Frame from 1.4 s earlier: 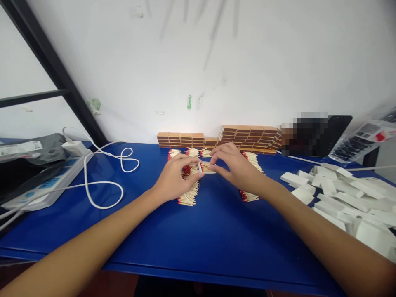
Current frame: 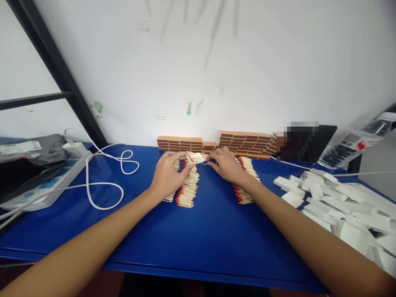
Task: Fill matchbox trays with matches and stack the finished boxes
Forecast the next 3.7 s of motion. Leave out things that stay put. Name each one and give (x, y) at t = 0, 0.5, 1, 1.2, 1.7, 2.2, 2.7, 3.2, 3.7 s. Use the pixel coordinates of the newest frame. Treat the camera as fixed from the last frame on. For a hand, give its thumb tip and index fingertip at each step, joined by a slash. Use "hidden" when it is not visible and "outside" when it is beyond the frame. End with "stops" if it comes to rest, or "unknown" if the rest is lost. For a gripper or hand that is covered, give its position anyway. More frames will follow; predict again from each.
white matchbox tray with matches: (196, 158) (194, 159) (199, 165) (199, 166) (195, 160) stops
red-tipped matchstick: hidden hidden hidden hidden (216, 160) (215, 163) (213, 167) (216, 171) (213, 167)
left hand: (192, 164)/(190, 156) (190, 164)/(189, 157) (195, 171)/(195, 161) (195, 171)/(195, 161) (192, 167)/(190, 160) stops
right hand: (208, 162)/(207, 161) (208, 163)/(210, 165) (202, 162)/(203, 165) (202, 163)/(203, 165) (218, 155)/(221, 160) (219, 163)/(221, 167) (220, 166)/(221, 171) (216, 165)/(214, 167) (215, 166)/(218, 170)

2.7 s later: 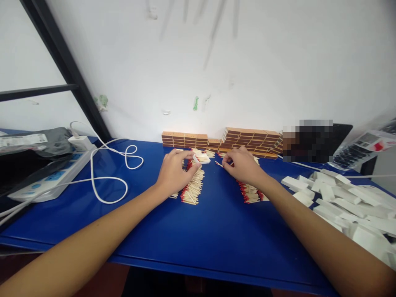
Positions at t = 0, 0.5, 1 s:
right hand: (226, 163)/(226, 169) (221, 163)/(219, 165) (220, 163)/(224, 168)

